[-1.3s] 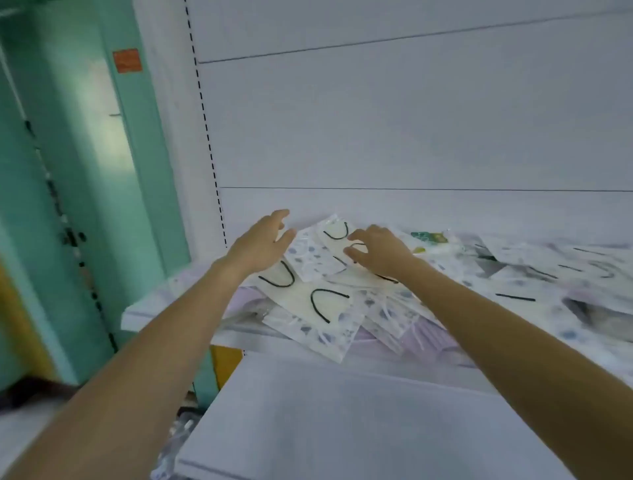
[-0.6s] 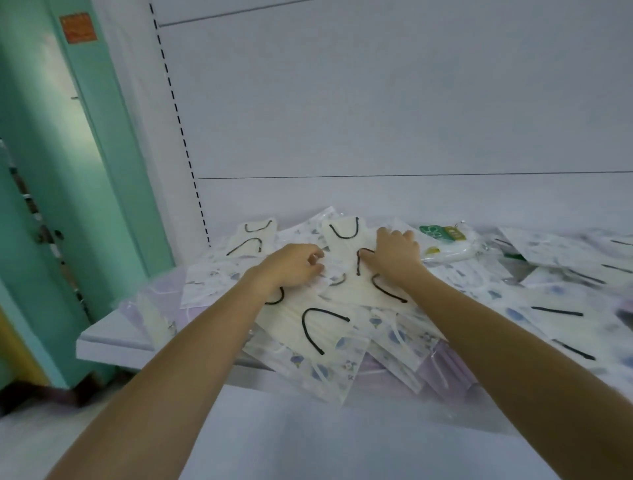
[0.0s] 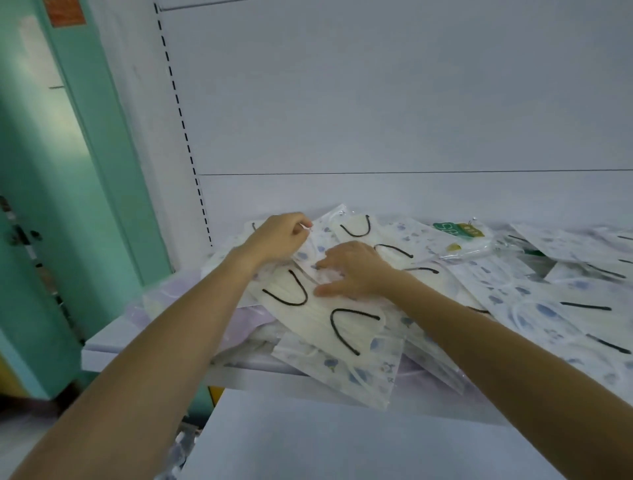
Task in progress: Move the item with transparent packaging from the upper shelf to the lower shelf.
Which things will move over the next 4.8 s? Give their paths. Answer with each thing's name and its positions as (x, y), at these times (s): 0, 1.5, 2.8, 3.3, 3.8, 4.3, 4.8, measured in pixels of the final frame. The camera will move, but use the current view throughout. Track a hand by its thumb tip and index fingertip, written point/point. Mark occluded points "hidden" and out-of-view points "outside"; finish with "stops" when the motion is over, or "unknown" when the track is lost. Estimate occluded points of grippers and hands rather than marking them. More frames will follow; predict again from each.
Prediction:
stack of blue-patterned masks in transparent packaging: (312, 247) (146, 265) (147, 231) (230, 210) (261, 202) (253, 183) (252, 180)
left hand: (305, 229)/(310, 224) (165, 243)/(177, 241) (153, 211)/(165, 215) (217, 216)/(230, 192) (239, 209)/(256, 188) (230, 189)/(249, 172) (248, 173)/(253, 164)
right hand: (312, 287)/(315, 263) (145, 296)/(146, 277) (178, 238)/(178, 236) (339, 238)/(344, 240) (351, 232)/(360, 229) (353, 237)/(357, 225) (392, 136)/(386, 131)

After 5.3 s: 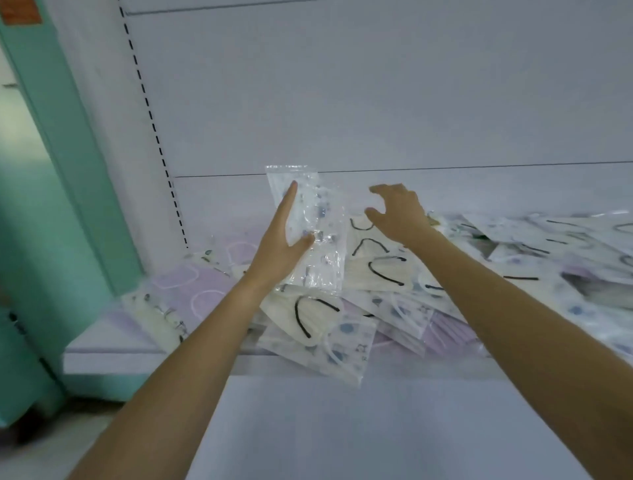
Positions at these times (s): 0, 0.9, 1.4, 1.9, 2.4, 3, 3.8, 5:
stack of blue-patterned masks in transparent packaging: (314, 228) (349, 239) (390, 240) (430, 249) (450, 271) (443, 277) (524, 274) outside
left hand: (315, 232)/(300, 185) (347, 227)/(337, 216) (374, 253)/(366, 206) (434, 251)/(417, 237) (430, 281)/(429, 241) (426, 284)/(427, 259) (488, 287)/(464, 215) outside
right hand: (367, 207)/(371, 190) (428, 221)/(422, 221) (438, 281)/(433, 244) (469, 257)/(463, 240) (510, 343)/(516, 309) (546, 313)/(527, 301) (566, 295)/(561, 241) outside

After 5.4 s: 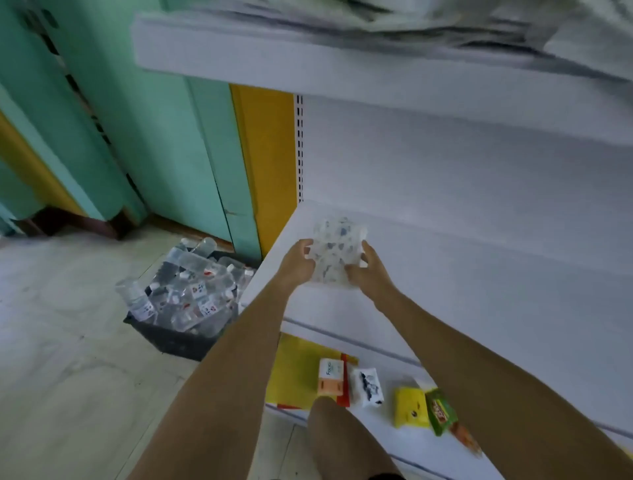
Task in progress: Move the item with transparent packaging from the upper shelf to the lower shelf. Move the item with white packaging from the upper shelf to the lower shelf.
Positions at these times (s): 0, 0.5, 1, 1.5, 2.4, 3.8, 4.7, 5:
stack of blue-patterned masks in transparent packaging: (335, 249) (345, 234) stops
left hand: (308, 263)/(311, 242) (330, 233)/(322, 220) (301, 248)/(307, 235) outside outside outside outside outside
right hand: (345, 266)/(359, 242) (359, 241)/(369, 227) (334, 274)/(334, 243) unknown

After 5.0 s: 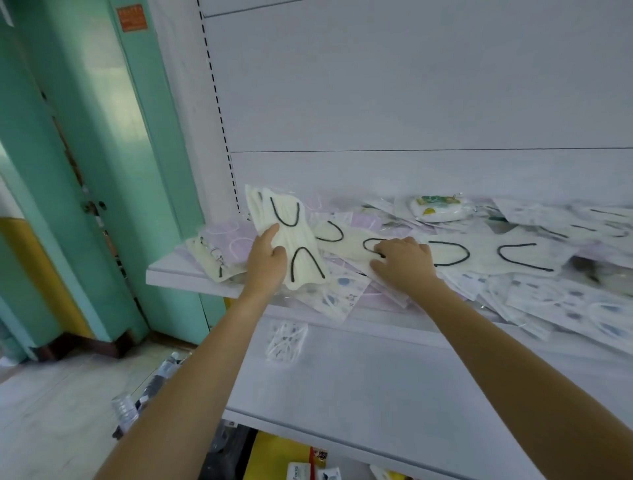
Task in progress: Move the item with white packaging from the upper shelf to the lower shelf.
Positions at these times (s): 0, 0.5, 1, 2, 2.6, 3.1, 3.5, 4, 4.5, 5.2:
stack of white masks with black ear loops: (290, 238) (327, 212) (365, 239) (532, 225) (550, 224) (557, 234) (510, 253) (499, 242) (515, 217) (560, 231)
left hand: (275, 249)/(277, 219) (340, 236)/(338, 220) (368, 253)/(367, 232) (524, 235)/(530, 208) (561, 232)/(562, 205) (568, 242)/(541, 222) (509, 257)/(509, 228) (494, 248)/(498, 218) (520, 228)/(515, 197) (596, 229)/(564, 214)
right hand: (376, 256)/(378, 250) (363, 234)/(345, 239) (458, 256)/(450, 251) outside outside (586, 283)/(552, 266) (590, 237)/(574, 212) (611, 219)/(592, 220) outside (632, 267)/(621, 230)

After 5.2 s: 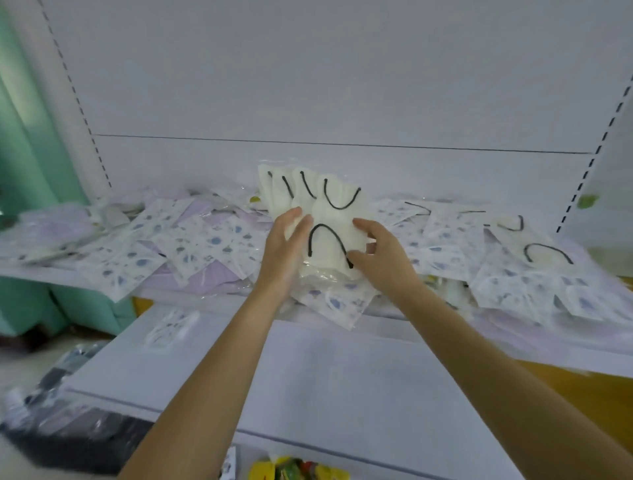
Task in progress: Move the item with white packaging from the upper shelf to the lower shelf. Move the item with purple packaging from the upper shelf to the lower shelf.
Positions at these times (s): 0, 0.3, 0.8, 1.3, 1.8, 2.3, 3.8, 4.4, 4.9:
stack of blue-patterned masks in transparent packaging: (171, 330) (171, 330) (171, 330) (171, 330) (171, 330) (164, 327) (152, 329) stops
stack of white masks with black ear loops: (318, 220) (265, 237) (50, 374) (118, 408) (194, 350) (185, 336) stops
left hand: (311, 216)/(304, 204) (245, 264)/(205, 207) (16, 409)/(15, 348) (102, 423)/(111, 407) (156, 364)/(158, 351) (155, 331)/(145, 322) (130, 352)/(132, 332) outside (6, 247)/(21, 219)
right hand: (348, 251)/(354, 219) (281, 253)/(308, 203) (47, 397)/(90, 331) (124, 434)/(146, 395) (197, 362)/(216, 344) (184, 350)/(204, 337) (154, 366)/(181, 349) outside (96, 272)/(106, 253)

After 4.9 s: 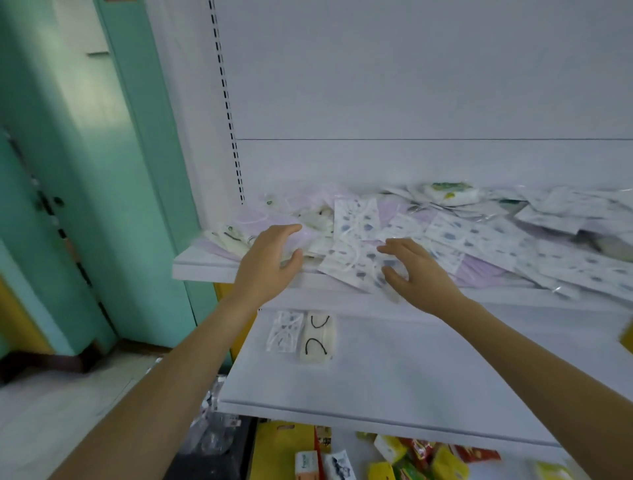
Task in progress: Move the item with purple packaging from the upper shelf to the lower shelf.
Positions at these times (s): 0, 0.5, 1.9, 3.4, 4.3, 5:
stack of purple masks: (265, 226) (279, 230) (271, 206) (317, 184) outside outside
left hand: (305, 247)/(296, 219) (261, 207)/(246, 208) (253, 206)/(249, 179) (297, 186)/(302, 162) outside outside
right hand: (384, 267)/(377, 249) (303, 253)/(295, 213) (321, 201)/(329, 188) (396, 209)/(400, 195) outside/(239, 464) outside

